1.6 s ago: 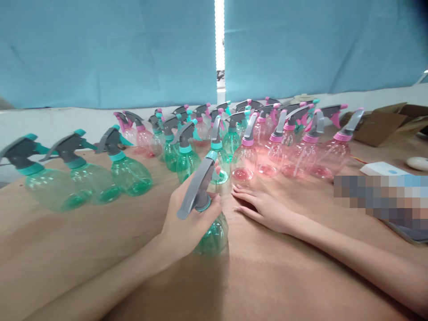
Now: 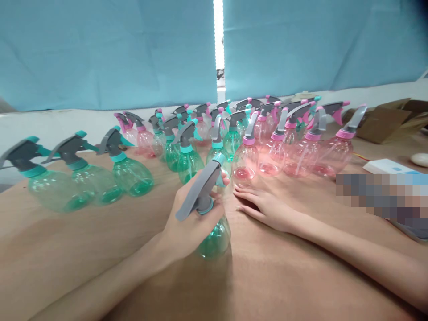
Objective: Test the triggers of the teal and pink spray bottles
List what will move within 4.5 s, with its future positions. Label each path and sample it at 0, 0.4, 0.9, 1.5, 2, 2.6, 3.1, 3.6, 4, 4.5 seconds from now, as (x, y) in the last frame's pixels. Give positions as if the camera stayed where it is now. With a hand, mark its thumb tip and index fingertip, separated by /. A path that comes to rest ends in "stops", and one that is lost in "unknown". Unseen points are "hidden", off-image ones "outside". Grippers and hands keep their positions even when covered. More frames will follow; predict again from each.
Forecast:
teal spray bottle with grey head: (209, 213) (208, 215) (210, 211) (210, 211) (210, 210) (209, 212) (208, 210) (203, 215) (152, 222) (144, 196)
left hand: (218, 200)/(227, 181) (218, 201)/(223, 191) (220, 197)/(223, 166) (223, 197)/(222, 163) (220, 196)/(222, 165) (219, 193)/(221, 178) (224, 192)/(223, 176) (216, 199)/(216, 172) (174, 198)/(168, 172) (124, 217)/(113, 194)
right hand: (239, 209)/(232, 195) (239, 210)/(232, 194) (239, 209)/(232, 195) (239, 209)/(232, 196) (239, 210)/(231, 196) (239, 210)/(231, 196) (239, 210)/(231, 195) (235, 223)/(222, 197) (150, 267)/(156, 216) (135, 214)/(149, 188)

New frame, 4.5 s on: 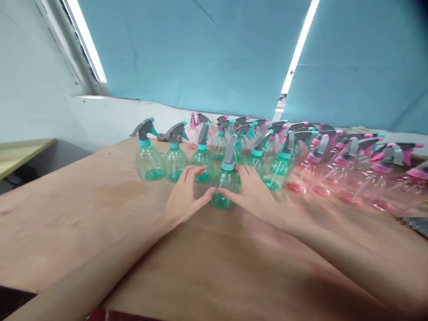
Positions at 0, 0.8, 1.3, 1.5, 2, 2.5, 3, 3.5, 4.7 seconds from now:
teal spray bottle with grey head: (227, 177) (227, 161) (228, 154) stops
teal spray bottle with grey head: (255, 161) (255, 161) (255, 161) (255, 161) (253, 160) (264, 179) (299, 203) (307, 197) (304, 195)
left hand: (214, 187)/(208, 168) (209, 188)/(210, 183) (213, 190)/(212, 188) (216, 192)/(215, 191) (229, 193)/(229, 194) (264, 182)/(257, 170) (319, 184)/(320, 177) (315, 186)/(329, 176) (314, 184)/(320, 176)
right hand: (220, 188)/(229, 171) (222, 167)/(234, 149) (249, 170)/(252, 159) (258, 168)/(263, 156) (248, 160)/(254, 153) (261, 184)/(266, 172) (298, 237)/(289, 199) (307, 230)/(291, 203) (307, 224)/(291, 202)

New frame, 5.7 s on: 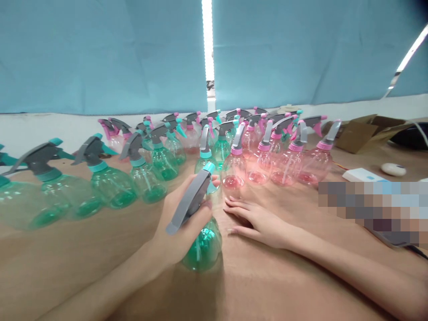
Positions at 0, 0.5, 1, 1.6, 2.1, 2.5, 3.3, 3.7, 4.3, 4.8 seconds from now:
left hand: (211, 205)/(217, 192) (208, 205)/(217, 188) (209, 204)/(217, 191) (208, 206)/(213, 202) (207, 204)/(212, 196) (204, 205)/(206, 205) (207, 201)/(215, 186) (208, 203)/(215, 189) (208, 203)/(217, 187) (209, 202)/(218, 185)

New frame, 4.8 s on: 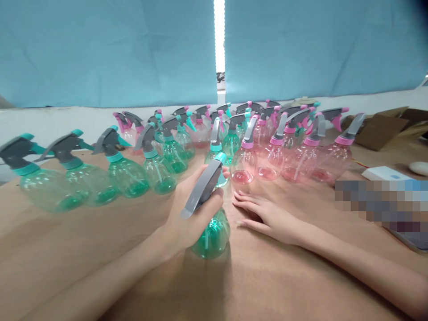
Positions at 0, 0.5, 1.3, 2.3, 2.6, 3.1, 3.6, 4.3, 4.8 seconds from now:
left hand: (220, 193)/(229, 176) (222, 190)/(222, 189) (222, 184)/(224, 182) (221, 189)/(223, 182) (221, 190)/(226, 179) (221, 190)/(226, 179) (221, 191)/(225, 175) (220, 184)/(223, 182) (224, 193)/(221, 174)

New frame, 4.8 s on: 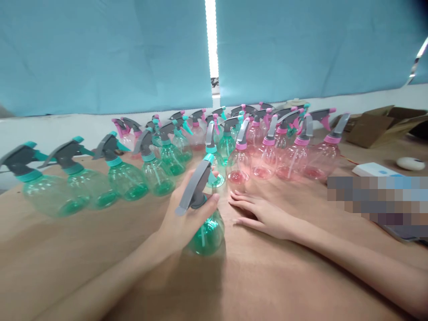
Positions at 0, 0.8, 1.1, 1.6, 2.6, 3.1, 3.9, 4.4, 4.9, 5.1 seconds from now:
teal spray bottle with grey head: (202, 209) (204, 210) (205, 211) (205, 209) (205, 210) (204, 210) (209, 207) (186, 216) (182, 176) (183, 172)
left hand: (218, 192)/(215, 174) (224, 198)/(219, 173) (221, 200)/(219, 174) (219, 201)/(218, 172) (219, 198)/(217, 170) (216, 200)/(218, 175) (221, 197)/(218, 171) (206, 207)/(193, 172) (164, 211)/(163, 200) (165, 215)/(167, 203)
right hand: (236, 225)/(227, 203) (201, 271)/(196, 198) (203, 271)/(199, 198) (222, 260)/(213, 210) (237, 235)/(230, 204) (238, 235)/(230, 204) (237, 237)/(229, 204) (180, 248)/(187, 209) (179, 190)/(189, 173) (181, 185)/(192, 171)

